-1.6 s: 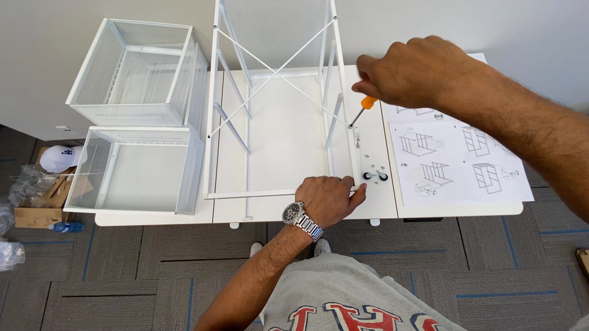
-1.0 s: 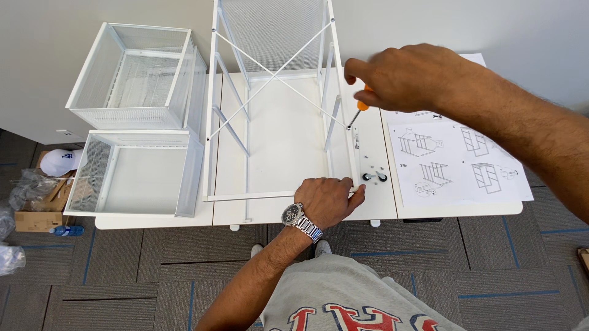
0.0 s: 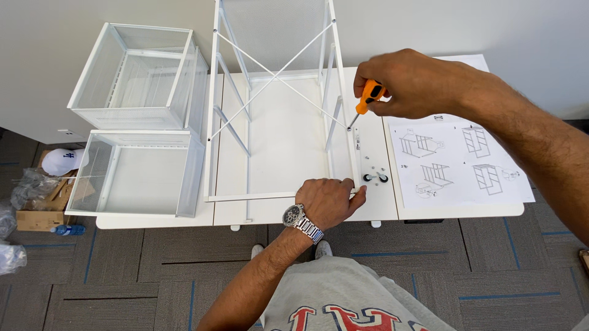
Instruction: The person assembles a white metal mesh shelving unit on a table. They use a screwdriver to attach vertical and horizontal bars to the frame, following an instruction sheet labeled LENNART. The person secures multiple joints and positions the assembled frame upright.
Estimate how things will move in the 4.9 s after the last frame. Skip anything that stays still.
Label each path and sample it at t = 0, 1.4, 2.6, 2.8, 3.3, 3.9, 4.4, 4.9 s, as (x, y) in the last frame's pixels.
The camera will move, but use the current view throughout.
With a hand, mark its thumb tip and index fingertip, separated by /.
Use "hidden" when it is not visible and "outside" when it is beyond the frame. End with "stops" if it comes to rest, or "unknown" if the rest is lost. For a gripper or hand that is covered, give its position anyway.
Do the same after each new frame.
orange-handled screwdriver: (365, 101) (363, 102) (359, 96) (361, 98) (363, 99) (372, 93) (400, 121) (391, 145)
small dark screw: (349, 130) (349, 130) (350, 128) (350, 128) (351, 127) (355, 124) (378, 153) (372, 166)
right hand: (371, 104)/(362, 97) (363, 107)/(358, 99) (344, 107)/(359, 73) (359, 104)/(353, 81) (354, 105)/(361, 85) (360, 99)/(371, 77) (394, 127)/(402, 109) (387, 146)/(396, 136)

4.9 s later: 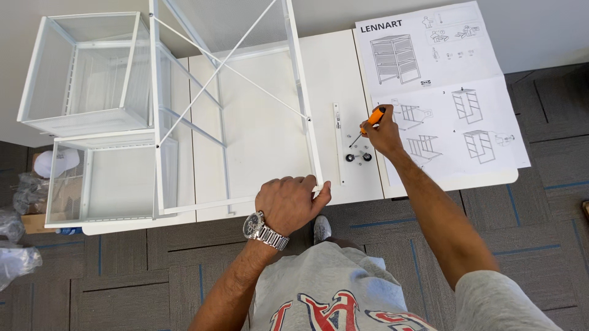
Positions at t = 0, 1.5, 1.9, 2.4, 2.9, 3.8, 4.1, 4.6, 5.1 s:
orange-handled screwdriver: (370, 122) (363, 116) (326, 110) (336, 112) outside outside outside outside outside
left hand: (326, 187)/(306, 197) (148, 139)/(134, 121) (156, 83)/(169, 77) (176, 93)/(182, 83) (182, 57)/(183, 54) (175, 56)/(189, 58) stops
right hand: (366, 124)/(375, 111) (383, 111)/(370, 112) (338, 96)/(344, 102) (342, 97)/(344, 100) outside outside outside outside outside

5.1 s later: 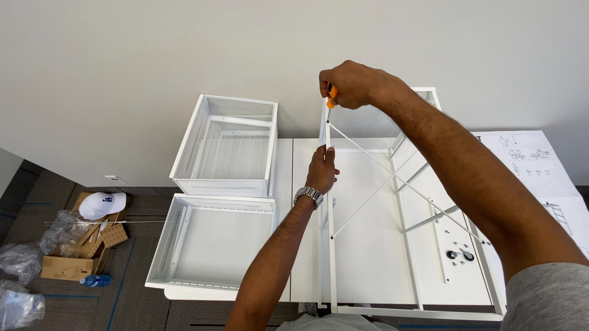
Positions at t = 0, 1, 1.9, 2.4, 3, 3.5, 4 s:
right hand: (334, 102)/(332, 95) (325, 90)/(331, 92) (336, 97)/(326, 93) (325, 97)/(323, 91) (318, 79)/(338, 79) (311, 88)/(332, 77) (319, 80)/(339, 82)

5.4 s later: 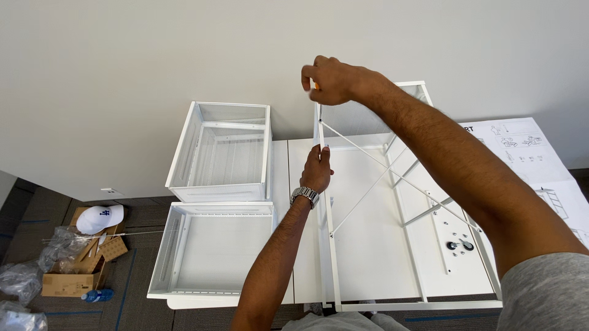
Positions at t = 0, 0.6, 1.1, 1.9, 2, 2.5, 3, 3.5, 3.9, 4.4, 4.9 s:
orange-handled screwdriver: (318, 92) (326, 101) (327, 101) (322, 102) (320, 105) (322, 104) (321, 105) (318, 92) (317, 85) (320, 80) (345, 66)
small dark screw: (320, 120) (321, 121) (321, 120) (320, 121) (320, 120) (321, 120) (321, 119) (320, 119) (319, 113) (319, 109) (335, 107)
right hand: (321, 94)/(308, 94) (307, 92)/(320, 85) (305, 84)/(321, 77) (315, 74)/(322, 79) (322, 92)/(317, 81) (319, 86)/(319, 78) (320, 93)/(315, 81) (321, 97)/(315, 85) (311, 86)/(315, 75) (311, 78)/(316, 66) (337, 63)/(346, 50)

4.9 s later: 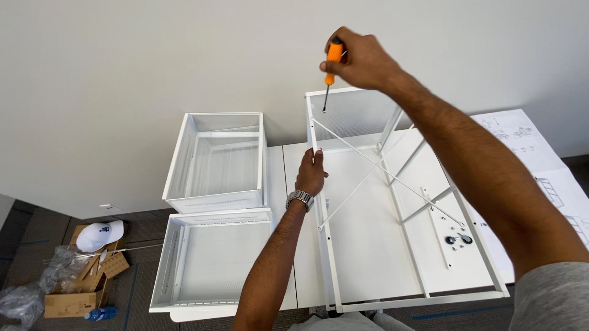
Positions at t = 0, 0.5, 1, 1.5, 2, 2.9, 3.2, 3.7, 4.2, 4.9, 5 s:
orange-handled screwdriver: (331, 71) (534, 94) (516, 200) (468, 216) (479, 204) (478, 92) (458, 84) (444, 82) (436, 86) (445, 88) (440, 89)
white X-shaped cross brace: (377, 164) (377, 164) (377, 164) (377, 164) (377, 164) (365, 167) (361, 163) stops
small dark screw: (324, 111) (468, 127) (477, 214) (442, 230) hidden hidden hidden hidden hidden hidden hidden
left hand: (319, 151)/(321, 153) (314, 158)/(307, 150) (277, 235)/(279, 233) (286, 275)/(287, 271) (282, 271)/(280, 267) (404, 123)/(393, 115) (395, 135)/(396, 132) (400, 130)/(396, 134) stops
right hand: (323, 68)/(331, 55) (545, 75)/(548, 74) (524, 187)/(525, 186) (471, 207)/(474, 207) (486, 194)/(485, 196) (492, 82)/(495, 75) (465, 75)/(468, 68) (453, 74)/(443, 64) (450, 71)/(430, 82) (432, 67)/(443, 67) (444, 72)/(445, 69)

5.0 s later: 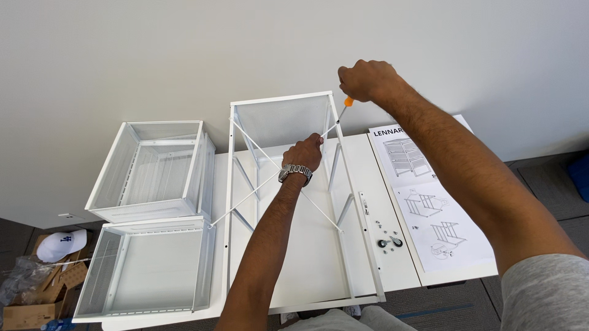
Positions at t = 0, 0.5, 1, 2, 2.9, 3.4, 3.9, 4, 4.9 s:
right hand: (350, 85)/(353, 82) (325, 77)/(349, 80) (341, 77)/(351, 76) (322, 92)/(335, 87) (344, 96)/(341, 90) (344, 95)/(336, 85) (337, 89)/(338, 86) (338, 95)/(336, 91) (342, 96)/(337, 87)

